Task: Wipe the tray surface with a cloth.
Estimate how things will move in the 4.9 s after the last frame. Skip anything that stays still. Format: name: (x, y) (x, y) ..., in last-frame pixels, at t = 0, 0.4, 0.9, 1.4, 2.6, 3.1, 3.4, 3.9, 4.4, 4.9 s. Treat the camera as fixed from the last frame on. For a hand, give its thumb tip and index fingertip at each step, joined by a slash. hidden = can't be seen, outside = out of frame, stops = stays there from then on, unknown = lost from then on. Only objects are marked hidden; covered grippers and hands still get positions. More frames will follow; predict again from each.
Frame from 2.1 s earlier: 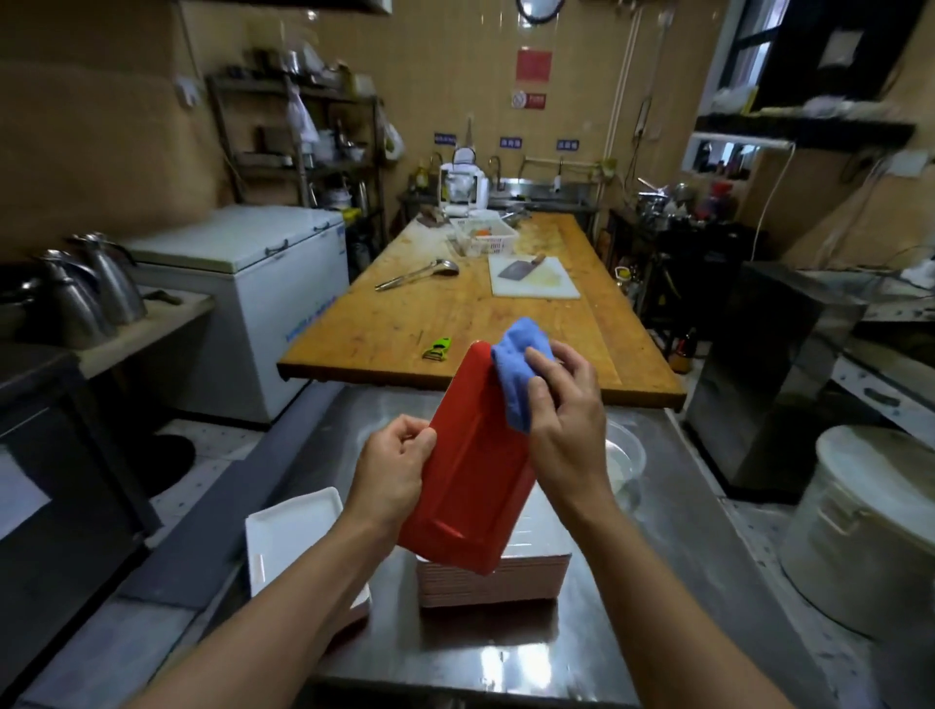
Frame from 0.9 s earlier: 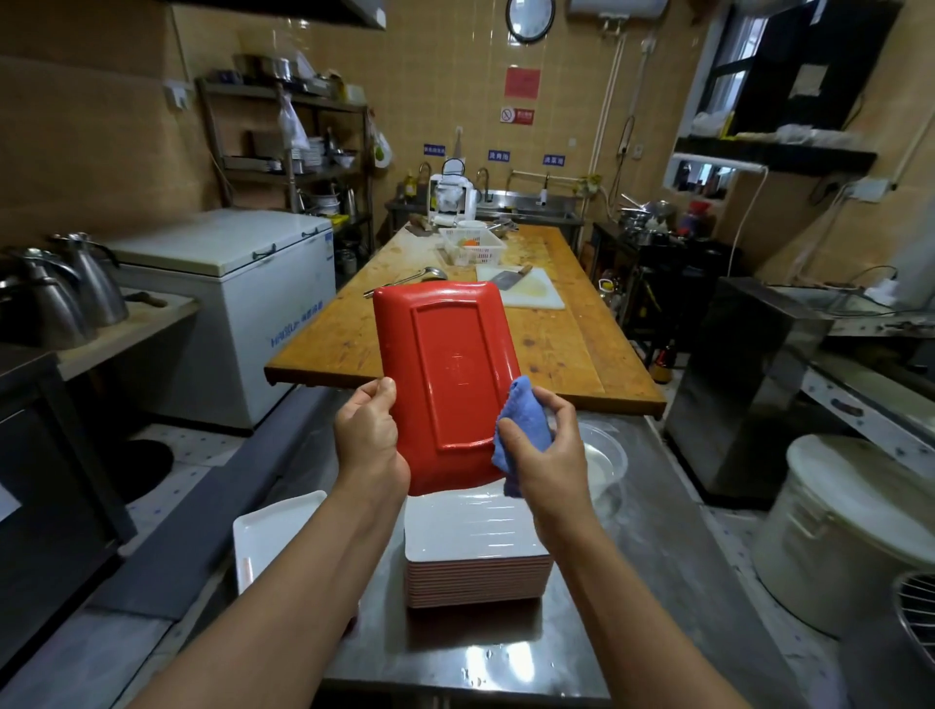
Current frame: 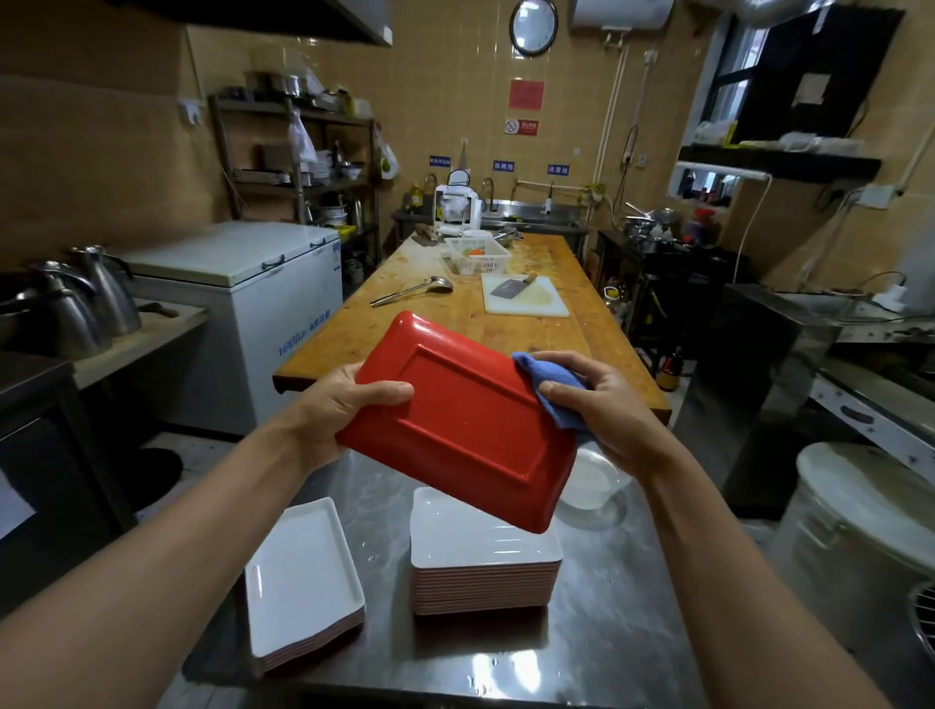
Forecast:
blue cloth: (555, 389) (528, 388) (449, 404) (450, 372) (419, 485) (418, 511) (419, 510) (442, 513) (507, 498) (524, 503)
red and white rectangular tray: (460, 420) (454, 406) (476, 404) (441, 406) (301, 500) (305, 569) (301, 582) (301, 565) stops
left hand: (419, 404)/(429, 367) (415, 394)/(414, 380) (419, 375)/(435, 386) (387, 377)/(392, 387) (298, 515)/(283, 514) (275, 669)/(283, 641) (311, 703)/(293, 660) (336, 626)/(308, 603) (420, 528)/(395, 509) (410, 546)/(418, 522)
right hand: (534, 389)/(522, 360) (524, 418)/(523, 372) (429, 445)/(432, 404) (440, 386)/(439, 350) (425, 459)/(418, 464) (425, 485)/(418, 486) (424, 486)/(420, 486) (446, 488)/(441, 489) (507, 495)/(512, 484) (535, 509)/(531, 502)

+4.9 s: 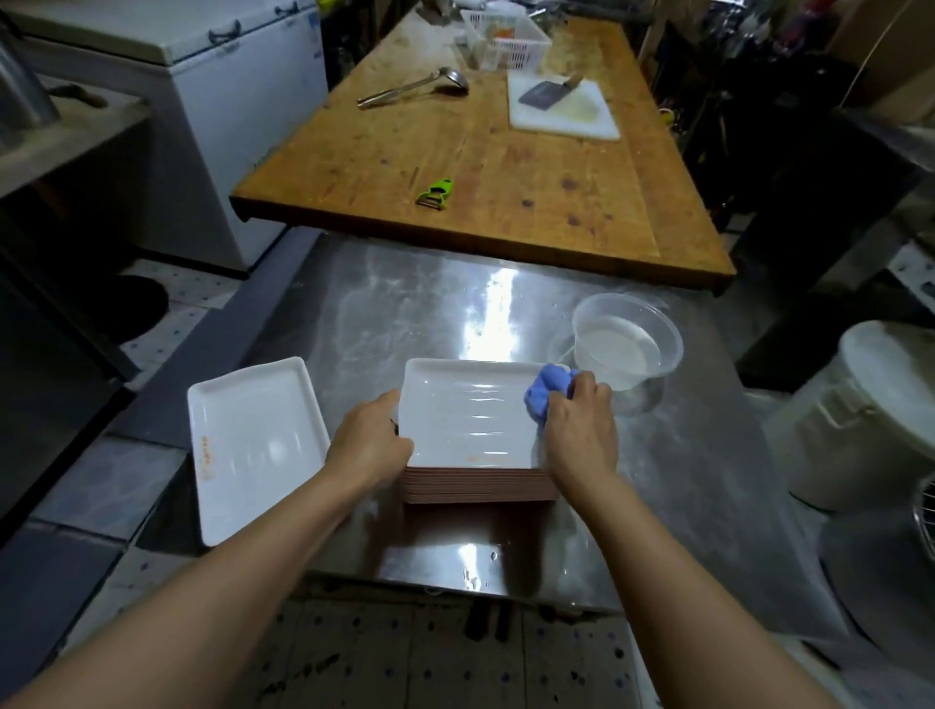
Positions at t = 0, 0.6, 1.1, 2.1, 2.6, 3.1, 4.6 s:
blue cloth: (548, 390) (435, 375) (421, 425) (537, 407) (475, 431) (581, 429) (532, 201)
red and white rectangular tray: (479, 414) (479, 414) (479, 414) (479, 414) (479, 414) (479, 414) (479, 385)
left hand: (398, 435)/(410, 404) (406, 433)/(410, 395) (389, 447)/(413, 399) (402, 438)/(408, 404) (406, 438)/(405, 401) (436, 434)/(416, 388) (419, 313)/(436, 330)
right hand: (562, 400)/(557, 389) (439, 392)/(427, 375) (452, 442)/(414, 432) (553, 423)/(541, 404) (490, 463)/(459, 442) (611, 464)/(583, 435) (523, 212)/(547, 121)

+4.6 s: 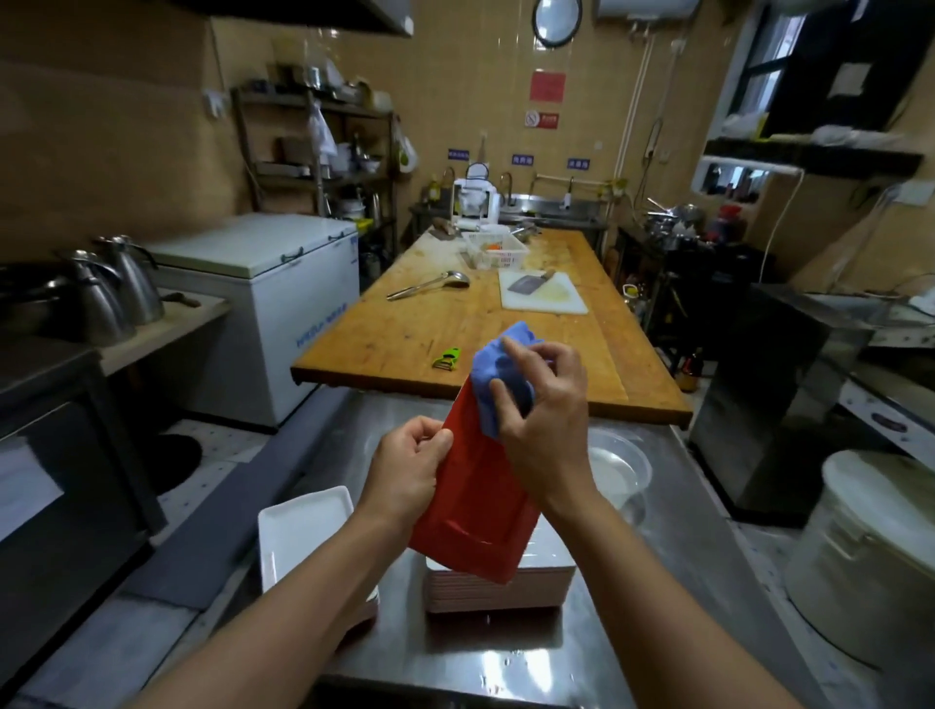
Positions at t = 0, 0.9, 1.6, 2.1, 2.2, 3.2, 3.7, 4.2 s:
blue cloth: (501, 373) (522, 367) (578, 438) (588, 404) (578, 387) (460, 380) (510, 391) (469, 450)
red and white rectangular tray: (482, 475) (474, 403) (484, 393) (476, 412) (479, 409) (497, 402) (436, 422) (355, 445)
left hand: (448, 430)/(457, 439) (412, 389)/(424, 392) (445, 373)/(403, 343) (443, 366)/(454, 341) (440, 367)/(449, 346) (442, 363)/(452, 369) (390, 390)/(394, 386) (299, 424)/(302, 419)
right hand: (497, 378)/(505, 340) (516, 362)/(547, 325) (557, 420)/(555, 384) (563, 397)/(553, 356) (560, 372)/(552, 344) (442, 398)/(439, 343) (509, 387)/(512, 373) (469, 439)/(468, 458)

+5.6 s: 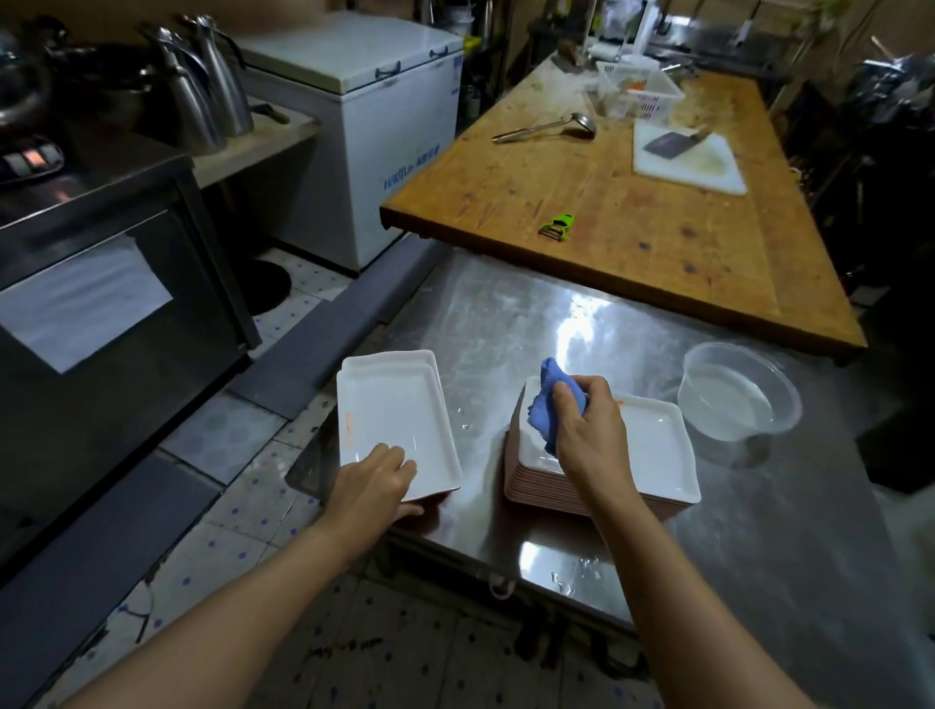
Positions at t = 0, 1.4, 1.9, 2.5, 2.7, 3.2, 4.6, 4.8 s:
blue cloth: (552, 401) (551, 391) (646, 410) (653, 470) (601, 459) (551, 406) (670, 459) (666, 427)
red and white rectangular tray: (397, 431) (404, 413) stops
left hand: (406, 544)/(395, 500) (519, 446)/(519, 408) (509, 445)/(519, 411) (509, 450)/(519, 416) (510, 445)/(522, 415) (504, 453)/(528, 407) (518, 431)/(521, 402) (518, 431)/(522, 403)
right hand: (558, 378)/(555, 383) (543, 412)/(534, 404) (652, 423)/(641, 419) (660, 497)/(644, 479) (607, 491)/(595, 478) (548, 429)/(543, 412) (683, 490)/(664, 475) (673, 463)/(658, 435)

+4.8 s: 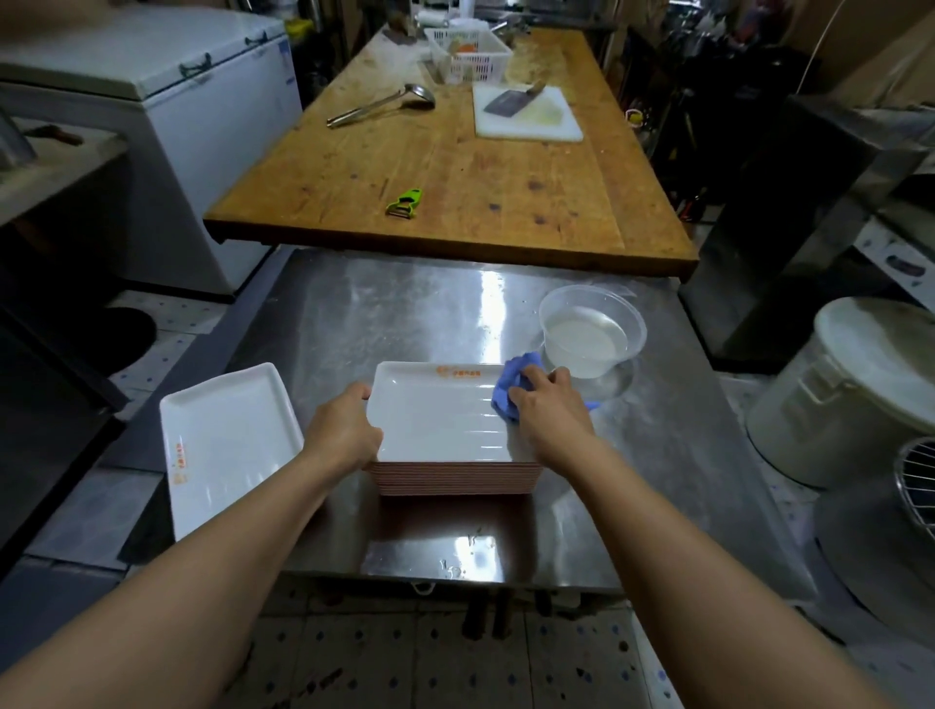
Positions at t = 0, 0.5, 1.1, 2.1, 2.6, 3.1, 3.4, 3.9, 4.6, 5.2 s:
blue cloth: (517, 383) (509, 379) (562, 415) (615, 343) (449, 157) (511, 182) (475, 236) (561, 292) (558, 193) (485, 221)
red and white rectangular tray: (456, 412) (456, 412) (456, 412) (478, 339) (448, 369) (412, 312) (394, 224) (432, 221) (395, 248) (423, 214)
left hand: (371, 429)/(374, 398) (366, 429)/(372, 399) (398, 415)/(369, 390) (439, 311)/(435, 324) (365, 280)/(380, 307) (294, 246)/(325, 263) (280, 186)/(293, 195) (324, 180)/(323, 187) (262, 176)/(327, 134) (340, 176)/(340, 189)
right hand: (529, 416)/(513, 392) (500, 399)/(497, 378) (584, 431)/(582, 443) (612, 362)/(599, 352) (426, 183)/(431, 109) (509, 174)/(542, 123) (460, 242)/(512, 169) (523, 284)/(542, 225) (544, 183)/(531, 133) (441, 281)/(438, 204)

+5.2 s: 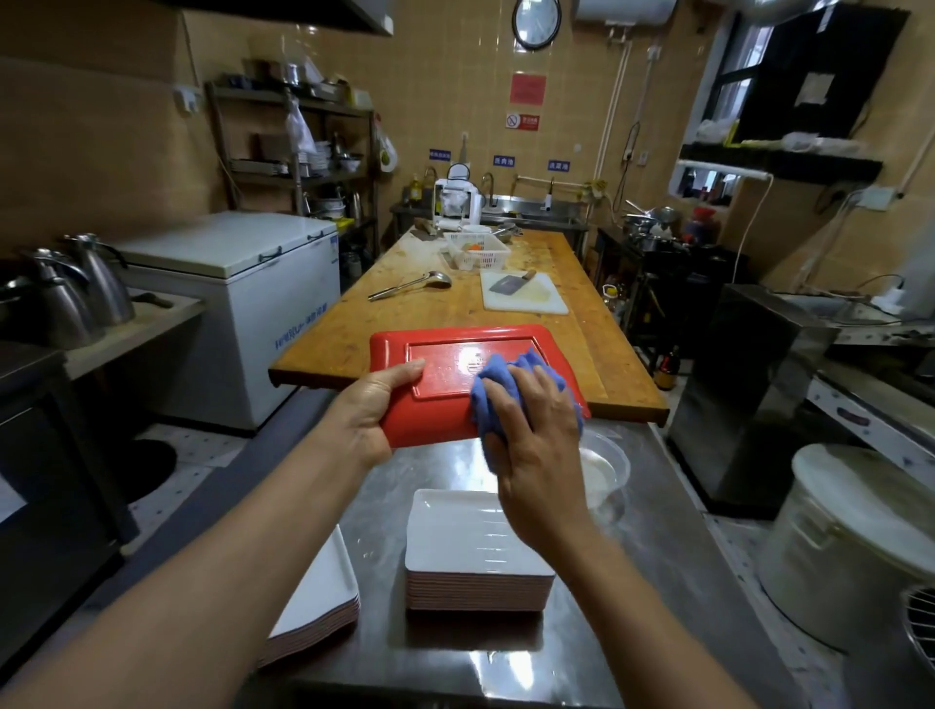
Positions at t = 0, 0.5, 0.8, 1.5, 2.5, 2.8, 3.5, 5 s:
blue cloth: (511, 392) (423, 364) (475, 355) (456, 440) (416, 528) (423, 530) (429, 531) (459, 505)
red and white rectangular tray: (473, 384) (450, 394) (414, 404) (337, 416) (294, 560) (298, 571) (292, 554) (295, 552)
left hand: (433, 366)/(429, 371) (395, 360)/(409, 368) (369, 371)/(375, 369) (282, 392)/(285, 391) (266, 669)/(284, 637) (278, 675)/(296, 649) (337, 616)/(301, 582) (408, 546)/(415, 525)
right hand: (487, 423)/(486, 382) (408, 380)/(401, 333) (469, 354)/(476, 328) (463, 431)/(462, 441) (416, 519)/(414, 507) (426, 521)/(424, 506) (432, 524)/(432, 506) (467, 498)/(461, 502)

